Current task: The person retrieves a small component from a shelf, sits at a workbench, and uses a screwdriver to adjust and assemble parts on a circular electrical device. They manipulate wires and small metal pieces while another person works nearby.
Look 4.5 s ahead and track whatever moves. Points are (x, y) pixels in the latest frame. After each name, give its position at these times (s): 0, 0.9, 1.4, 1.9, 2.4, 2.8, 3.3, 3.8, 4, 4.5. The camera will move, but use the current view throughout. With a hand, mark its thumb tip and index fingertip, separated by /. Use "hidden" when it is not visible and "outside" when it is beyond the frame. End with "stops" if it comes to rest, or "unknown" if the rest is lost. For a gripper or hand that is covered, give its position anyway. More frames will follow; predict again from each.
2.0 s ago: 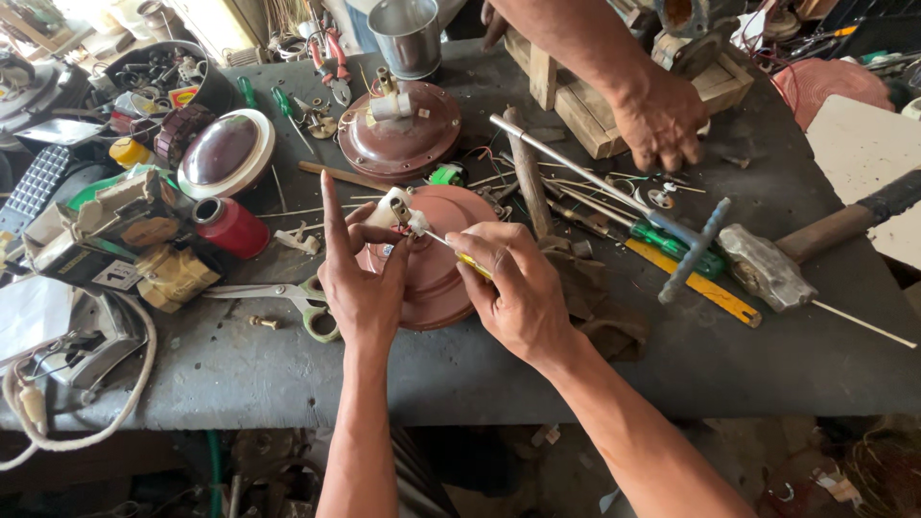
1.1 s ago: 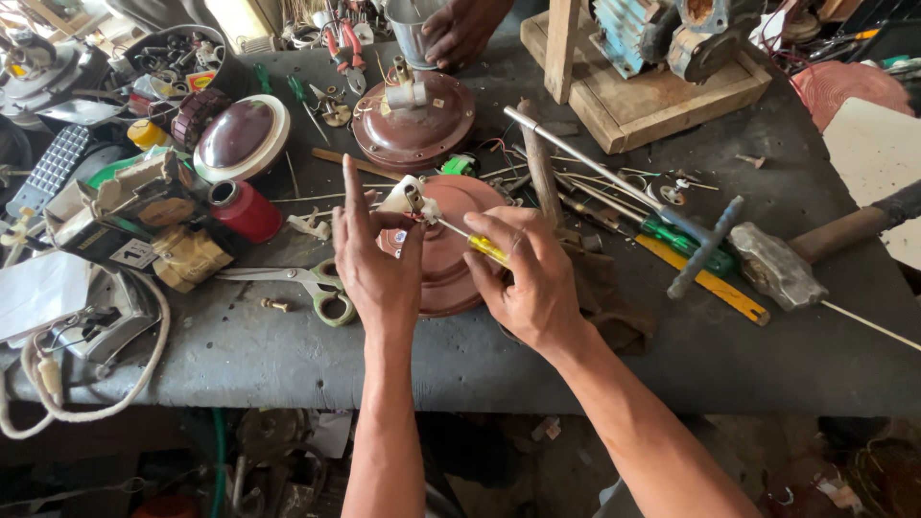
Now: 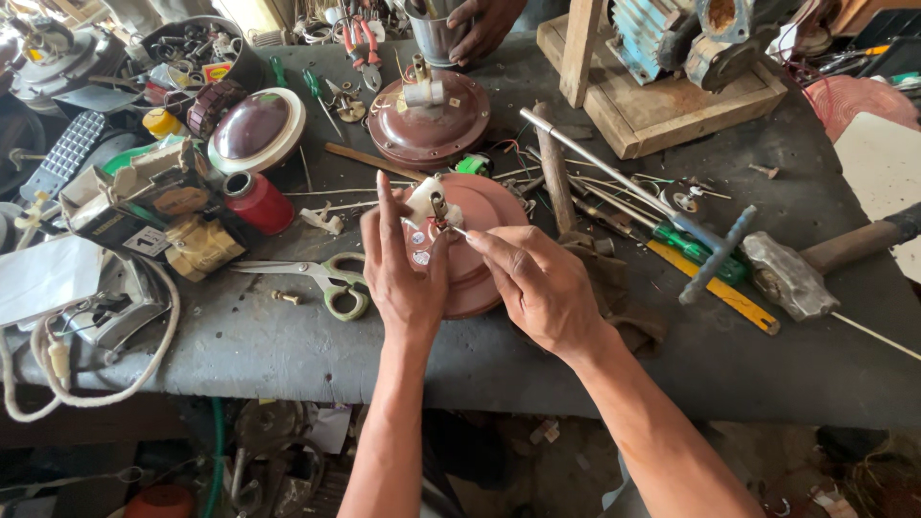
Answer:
yellow-handled screwdriver: (466, 235) (499, 248) hidden hidden hidden hidden hidden hidden hidden hidden
pinkish-brown ceiling fan motor with white capacitor: (460, 250) (450, 253) (437, 254) (436, 255) (429, 257) stops
left hand: (442, 230)/(377, 174) (421, 261)/(404, 161) (422, 266)/(391, 189) (409, 266)/(373, 188) (407, 268)/(378, 190) (408, 267)/(372, 189) (413, 266)/(376, 190) (413, 266)/(374, 188) (414, 263)/(375, 188) (431, 251)/(382, 173)
right hand: (488, 254)/(478, 228) (488, 247)/(497, 221) (462, 245)/(452, 237) (460, 253)/(439, 239) (459, 251)/(443, 237) (463, 252)/(448, 239) (458, 250)/(442, 235) (460, 248)/(440, 233) (459, 246)/(439, 233) (459, 239)/(439, 228)

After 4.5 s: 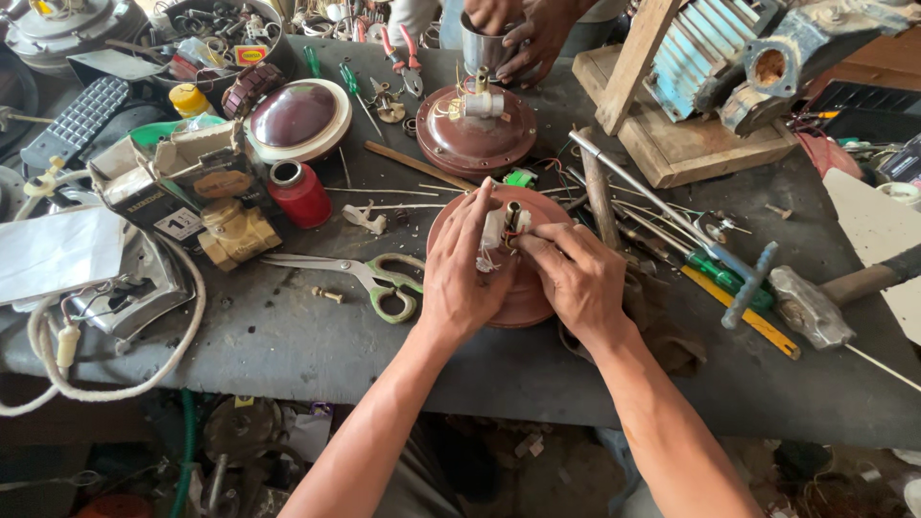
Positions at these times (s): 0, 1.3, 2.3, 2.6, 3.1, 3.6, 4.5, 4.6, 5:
yellow-handled screwdriver: hidden (617, 261) (540, 268) (537, 266) (543, 265) (539, 264) (553, 249) (555, 247) (560, 241)
left hand: (509, 258)/(484, 179) (512, 252)/(491, 149) (514, 249)/(490, 151) stops
right hand: (537, 249)/(522, 237) (598, 275)/(606, 236) (526, 309)/(550, 320) (520, 296)/(536, 306) (530, 291)/(540, 289) (538, 290)/(534, 288) (578, 237)/(569, 231) (553, 226)/(549, 198) (525, 237)/(530, 209)

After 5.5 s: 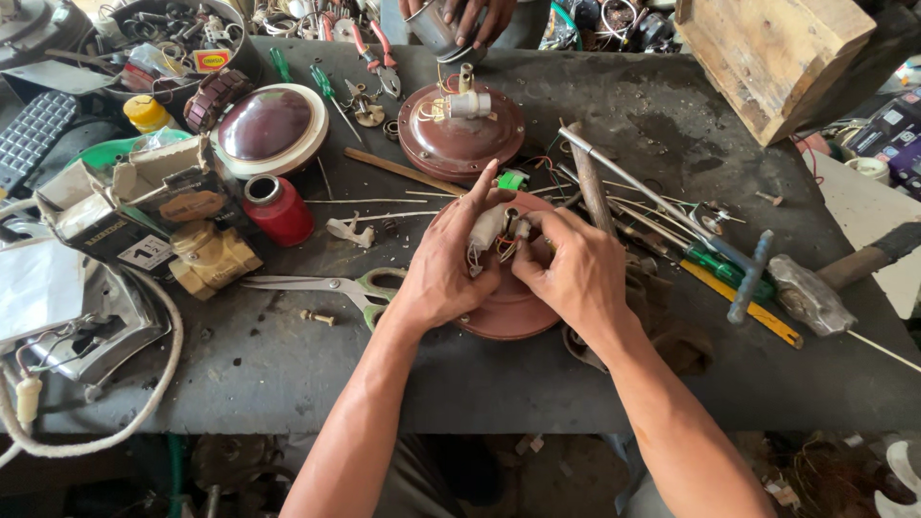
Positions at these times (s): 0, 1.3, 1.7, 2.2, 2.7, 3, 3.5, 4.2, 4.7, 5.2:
left hand: (489, 264)/(490, 157) (500, 258)/(508, 177) (507, 261)/(500, 171) (503, 259)/(495, 159) (511, 261)/(493, 157) (508, 263)/(492, 156) (511, 262)/(488, 153) (513, 257)/(481, 150) (523, 260)/(504, 152) (509, 271)/(540, 172)
right hand: (521, 246)/(529, 220) (526, 240)/(529, 221) (530, 247)/(537, 224) (526, 251)/(528, 243) (527, 247)/(529, 239) (529, 250)/(516, 241) (530, 244)/(524, 234) (533, 241)/(534, 235) (531, 248)/(529, 234) (644, 214)/(630, 200)

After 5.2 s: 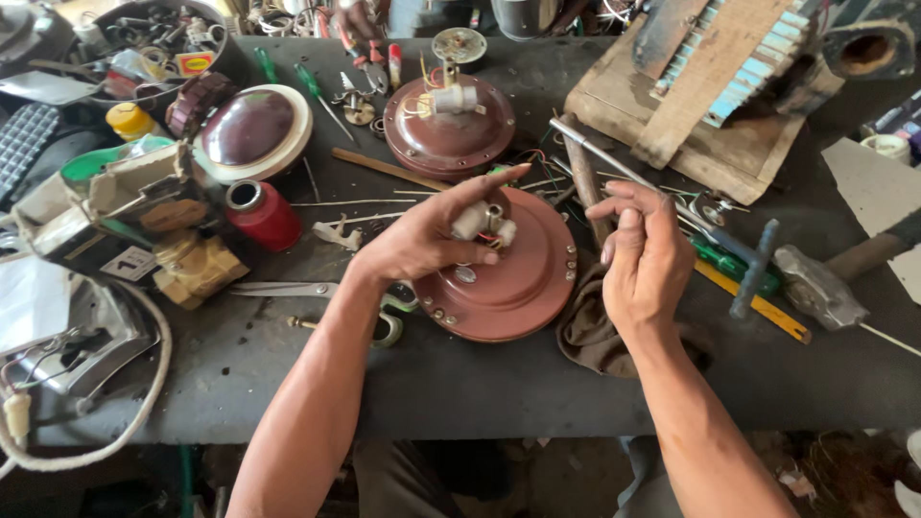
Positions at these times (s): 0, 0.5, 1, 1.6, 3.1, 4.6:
yellow-handled screwdriver: hidden (632, 274) (622, 260) (562, 248) (557, 253) (540, 238)
left hand: (493, 269)/(520, 165) (491, 265)/(514, 164) (488, 256)/(507, 157) (487, 255)/(505, 156) (489, 252)/(504, 151) (492, 248)/(506, 148)
right hand: (628, 203)/(614, 189) (626, 284)/(630, 257) (613, 264)/(623, 240) (572, 269)/(576, 243) (544, 257)/(558, 245) (539, 255)/(542, 236)

